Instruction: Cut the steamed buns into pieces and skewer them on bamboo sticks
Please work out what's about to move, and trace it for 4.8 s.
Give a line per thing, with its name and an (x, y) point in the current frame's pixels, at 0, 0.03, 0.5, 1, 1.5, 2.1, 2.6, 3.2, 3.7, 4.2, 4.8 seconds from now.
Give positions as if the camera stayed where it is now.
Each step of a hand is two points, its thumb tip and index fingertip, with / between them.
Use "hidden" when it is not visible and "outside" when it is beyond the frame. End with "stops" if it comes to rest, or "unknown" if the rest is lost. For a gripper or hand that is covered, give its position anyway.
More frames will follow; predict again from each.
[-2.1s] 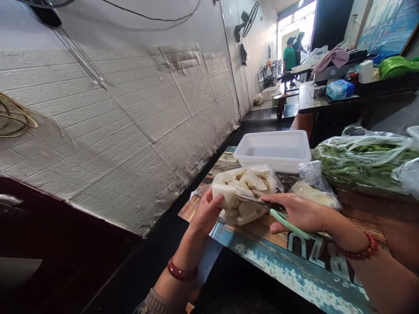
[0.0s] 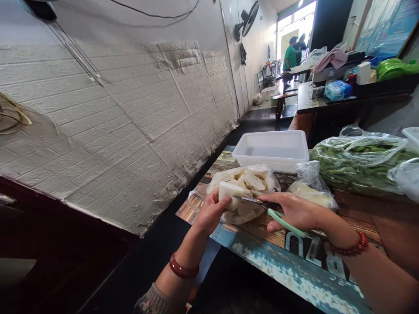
left hand: (231, 198)/(235, 189) (231, 199)/(235, 189) (233, 199)/(237, 191) (229, 196)/(235, 189) (223, 193)/(231, 186) (227, 194)/(232, 187) (228, 193)/(234, 186) (227, 198)/(230, 186) (235, 202)/(240, 193) (233, 197)/(238, 192) (237, 198)/(243, 193)
right hand: (266, 231)/(256, 202) (266, 230)/(256, 202) (265, 226)/(256, 207) (261, 220)/(255, 209) (266, 226)/(256, 203) (267, 228)/(256, 203) (267, 227)/(257, 198) (265, 225)/(255, 196) (263, 228)/(253, 202) (259, 220)/(253, 211) (260, 220)/(251, 203)

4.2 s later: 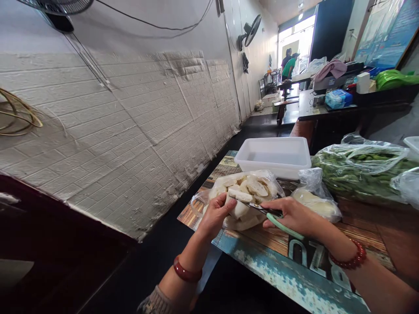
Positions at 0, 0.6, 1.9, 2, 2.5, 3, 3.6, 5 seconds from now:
scissors with mint green handles: (266, 212) (264, 212) (264, 203) (265, 201) (267, 208) (268, 212) stops
white steamed bun piece: (239, 202) (242, 202) (226, 200) (226, 200) (226, 198) (225, 197) (230, 197) (232, 196)
left hand: (237, 201)/(242, 197) (241, 203)/(246, 198) (222, 192)/(228, 191) (221, 192)/(228, 191) (228, 199)/(229, 191) (225, 198)/(228, 192) (232, 200)/(235, 194) (233, 200)/(236, 197)
right hand: (263, 226)/(256, 216) (263, 226)/(254, 208) (256, 212)/(258, 213) (257, 209)/(258, 210) (265, 226)/(256, 204) (268, 236)/(257, 211) (268, 231)/(259, 209) (266, 227)/(258, 211)

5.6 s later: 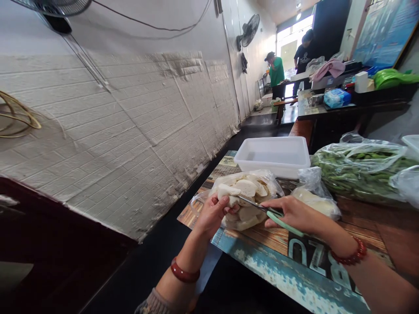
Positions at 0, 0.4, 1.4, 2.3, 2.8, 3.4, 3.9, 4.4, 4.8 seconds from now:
white steamed bun piece: (229, 194) (231, 196) (235, 197) (240, 198) stops
left hand: (230, 196)/(234, 195) (232, 198)/(236, 197) (235, 199)/(239, 199) (237, 199)/(241, 201) (238, 201)/(241, 200) (236, 201)/(239, 200) (241, 204)/(245, 202) (240, 202)/(243, 201) (239, 201)/(240, 201)
right hand: (264, 225)/(258, 211) (268, 232)/(259, 206) (268, 235)/(258, 206) (264, 230)/(256, 210) (263, 227)/(256, 210) (264, 230)/(258, 210) (263, 232)/(257, 208) (262, 232)/(255, 212) (259, 222)/(255, 209)

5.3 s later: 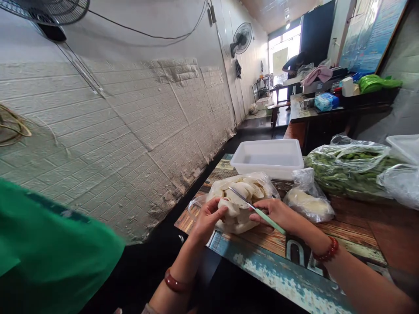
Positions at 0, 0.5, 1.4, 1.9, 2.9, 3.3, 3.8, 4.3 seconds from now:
scissors with mint green handles: (255, 209) (258, 203) (229, 203) (229, 207) (259, 214) stops
white steamed bun piece: (227, 208) (223, 200) (205, 199) (205, 200) (221, 198) (220, 197) (222, 196) (227, 197)
left hand: (228, 207)/(230, 202) (221, 198)/(222, 196) (203, 200)/(206, 197) (200, 201)/(207, 197) (217, 198)/(224, 194) (222, 200)/(227, 195) (223, 199)/(225, 197) (228, 200)/(229, 199)
right hand: (247, 217)/(255, 223) (250, 213)/(248, 212) (221, 203)/(223, 203) (218, 213)/(222, 206) (258, 231)/(250, 205) (258, 226)/(251, 209) (260, 236)/(253, 206) (259, 238)/(252, 210)

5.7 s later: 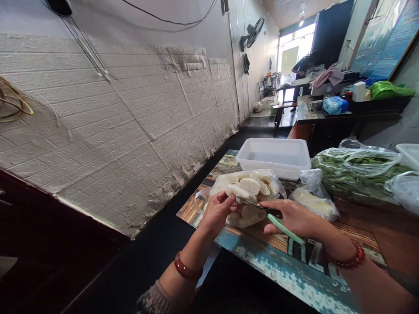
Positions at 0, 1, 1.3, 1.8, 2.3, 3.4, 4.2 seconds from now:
left hand: (238, 196)/(239, 196) (235, 197)/(237, 198) (231, 196)/(235, 195) (235, 198)/(237, 200) (238, 196)/(238, 204) (238, 195)/(239, 200) (242, 198)/(241, 205)
right hand: (263, 230)/(256, 207) (263, 225)/(257, 216) (264, 227)/(255, 211) (265, 232)/(255, 209) (260, 226)/(254, 216) (255, 222)/(255, 222) (257, 222)/(255, 217)

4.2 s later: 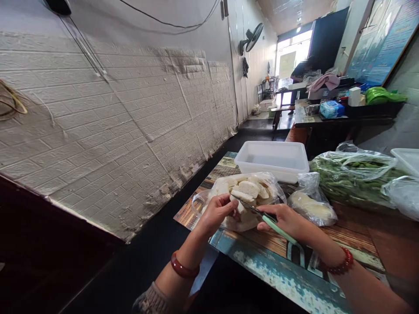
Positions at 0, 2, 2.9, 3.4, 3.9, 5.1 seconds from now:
scissors with mint green handles: (262, 216) (256, 216) (252, 212) (254, 211) (243, 204) (213, 215)
white steamed bun piece: (240, 201) (222, 213) hidden hidden hidden hidden
left hand: (241, 202)/(240, 209) (223, 222)/(213, 197) (235, 201)/(226, 184) (231, 213)/(222, 191) (224, 222)/(216, 198) (200, 213)/(199, 204)
right hand: (256, 227)/(253, 221) (250, 227)/(248, 221) (244, 221)/(242, 198) (246, 216)/(247, 199) (231, 207)/(238, 190) (202, 216)/(208, 216)

